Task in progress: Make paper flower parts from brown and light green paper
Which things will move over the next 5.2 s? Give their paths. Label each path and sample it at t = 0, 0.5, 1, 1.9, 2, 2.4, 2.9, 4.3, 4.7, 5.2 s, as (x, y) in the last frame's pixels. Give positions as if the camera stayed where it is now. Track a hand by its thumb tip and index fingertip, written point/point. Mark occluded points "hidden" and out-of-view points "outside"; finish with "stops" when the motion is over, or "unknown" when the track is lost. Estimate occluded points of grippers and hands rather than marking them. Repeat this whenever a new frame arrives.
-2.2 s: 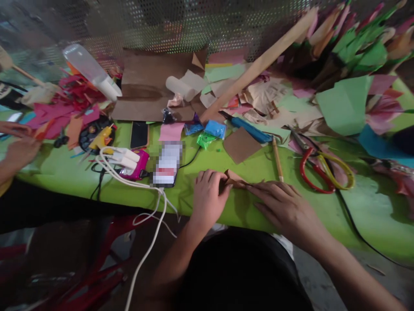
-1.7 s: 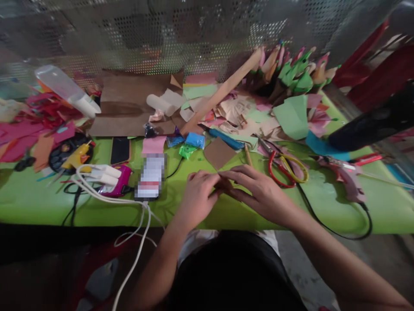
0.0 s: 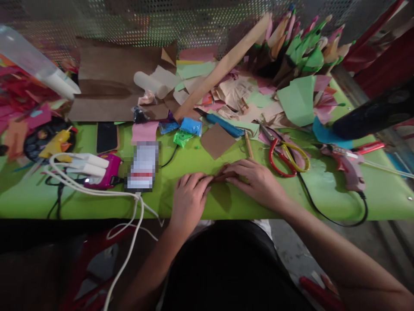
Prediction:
left hand: (207, 187)/(213, 178) (197, 192)/(206, 182) (196, 193)/(209, 182) (204, 193)/(212, 182) (206, 193)/(212, 182) (212, 191)/(214, 180) (203, 190)/(210, 186) (218, 201)/(223, 182) stops
right hand: (228, 177)/(222, 177) (229, 175)/(230, 182) (229, 177)/(231, 183) (230, 176)/(232, 183) (230, 176)/(232, 183) (231, 176)/(232, 184) (228, 173)/(231, 181) (232, 174)/(230, 170) (238, 192)/(227, 179) (238, 196)/(228, 181)

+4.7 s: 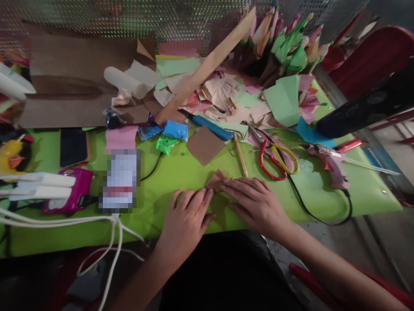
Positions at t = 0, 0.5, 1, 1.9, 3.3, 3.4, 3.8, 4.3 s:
folded brown paper cone: (217, 181) (217, 181) (214, 184) (214, 185) (236, 170) (233, 172) (193, 175) (219, 177)
left hand: (209, 212)/(214, 191) (210, 211)/(214, 191) (201, 215)/(206, 197) (197, 210)/(202, 193) (224, 182)/(223, 184) (222, 185)/(220, 176) (185, 186)/(181, 175) (211, 189)/(215, 183)
right hand: (231, 202)/(219, 188) (231, 206)/(219, 190) (226, 203)/(218, 184) (226, 195)/(214, 184) (249, 179)/(249, 164) (245, 178)/(246, 161) (244, 232)/(231, 219) (267, 236)/(248, 222)

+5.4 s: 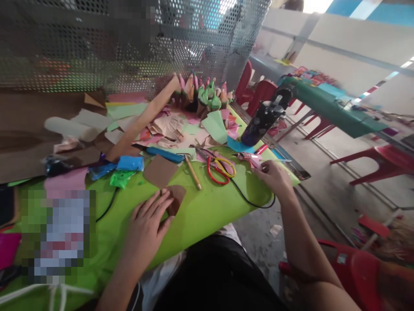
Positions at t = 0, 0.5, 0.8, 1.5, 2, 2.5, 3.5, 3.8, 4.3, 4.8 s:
pink hot glue gun: (255, 162) (273, 164) (247, 174) (219, 191) (219, 191) (220, 191) (210, 203) (208, 207) (213, 200) (219, 192)
left hand: (168, 216)/(174, 199) (172, 217)/(177, 203) (174, 218)/(183, 206) (174, 214)/(182, 204) (174, 215)/(183, 203) (173, 216)/(183, 203) (171, 213)/(178, 204) (172, 214)/(177, 207) (170, 213)/(179, 203) (169, 214)/(181, 202)
right hand: (251, 168)/(259, 169) (271, 173)/(270, 168) (247, 194)/(242, 178) (214, 203)/(221, 206) (216, 202)/(231, 208) (216, 201)/(237, 206) (208, 215)/(229, 216) (207, 218)/(228, 220) (209, 213)/(233, 214) (214, 203)/(235, 209)

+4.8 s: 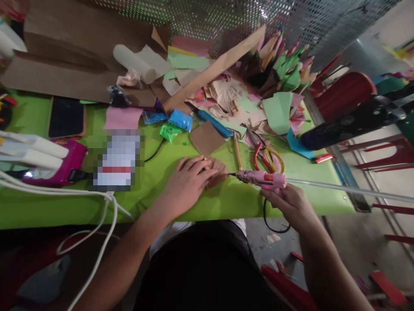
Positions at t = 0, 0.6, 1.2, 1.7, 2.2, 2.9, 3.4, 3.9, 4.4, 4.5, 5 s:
folded brown paper cone: (217, 171) (218, 170) (218, 172) (217, 173) (216, 168) (241, 187) (226, 192) (224, 187) (225, 181) stops
pink hot glue gun: (266, 180) (266, 180) (250, 189) (316, 177) (315, 170) (311, 174) stops
left hand: (204, 180)/(216, 173) (203, 179)/(216, 173) (202, 180)/(216, 174) (203, 178)/(216, 159) (206, 170)/(208, 162) (224, 186)/(221, 191) (225, 183)/(219, 182) (230, 181)/(224, 166) (225, 178)/(222, 166) (226, 178)/(223, 167) (225, 174)/(224, 169)
right hand: (261, 189)/(276, 204) (260, 190)/(278, 204) (247, 199)/(266, 210) (307, 185)/(295, 190) (312, 173)/(310, 183) (250, 184)/(242, 162) (245, 187)/(241, 182) (236, 182)/(235, 180) (233, 177)/(234, 177) stops

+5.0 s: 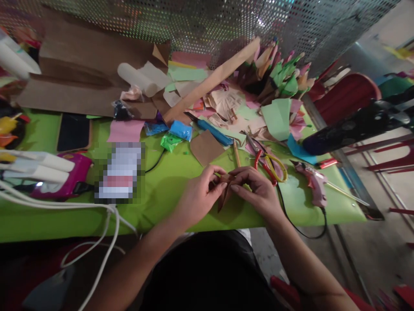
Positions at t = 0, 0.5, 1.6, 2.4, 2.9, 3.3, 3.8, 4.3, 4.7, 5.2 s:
folded brown paper cone: (224, 189) (225, 189) (234, 183) (234, 183) (237, 180) stops
left hand: (225, 184)/(225, 178) (226, 186)/(227, 178) (232, 192)/(230, 188) (227, 191)/(231, 190) (230, 194)/(232, 187) (228, 191)/(231, 186) (233, 192)/(231, 187) (233, 186)/(231, 187) (231, 187)/(231, 188) (230, 189)/(231, 189)
right hand: (231, 186)/(235, 187) (231, 185)/(234, 184) (243, 177)/(244, 182) (242, 176)/(244, 181) (247, 174)/(248, 179) (246, 175)/(247, 181) (246, 175)/(247, 182) (241, 180)/(242, 181) (238, 182)/(237, 182) (237, 183)/(241, 185)

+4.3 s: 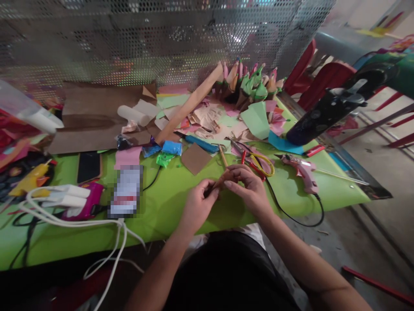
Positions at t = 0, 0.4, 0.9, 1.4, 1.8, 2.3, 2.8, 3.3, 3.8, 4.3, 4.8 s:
folded brown paper cone: (220, 181) (221, 182) (222, 182) (222, 183) (222, 183) (222, 183) (222, 181) (223, 180) (217, 162) (214, 159) (212, 160)
left hand: (221, 188)/(221, 190) (219, 190)/(221, 191) (219, 192)/(222, 192) (214, 195)/(213, 192) (212, 190)/(212, 192) (213, 189)/(215, 190) (217, 188)/(216, 192) (217, 189)/(216, 193) (212, 169)/(211, 169) (208, 160)/(207, 169) (212, 164)/(212, 165)
right hand: (225, 181)/(227, 182) (223, 184)/(224, 184) (222, 184)/(227, 186) (231, 176)/(234, 181) (229, 177)/(234, 184) (229, 177)/(234, 185) (223, 184)/(225, 184) (221, 184)/(223, 184) (216, 163)/(216, 165) (217, 159)/(219, 163) (213, 162)/(213, 164)

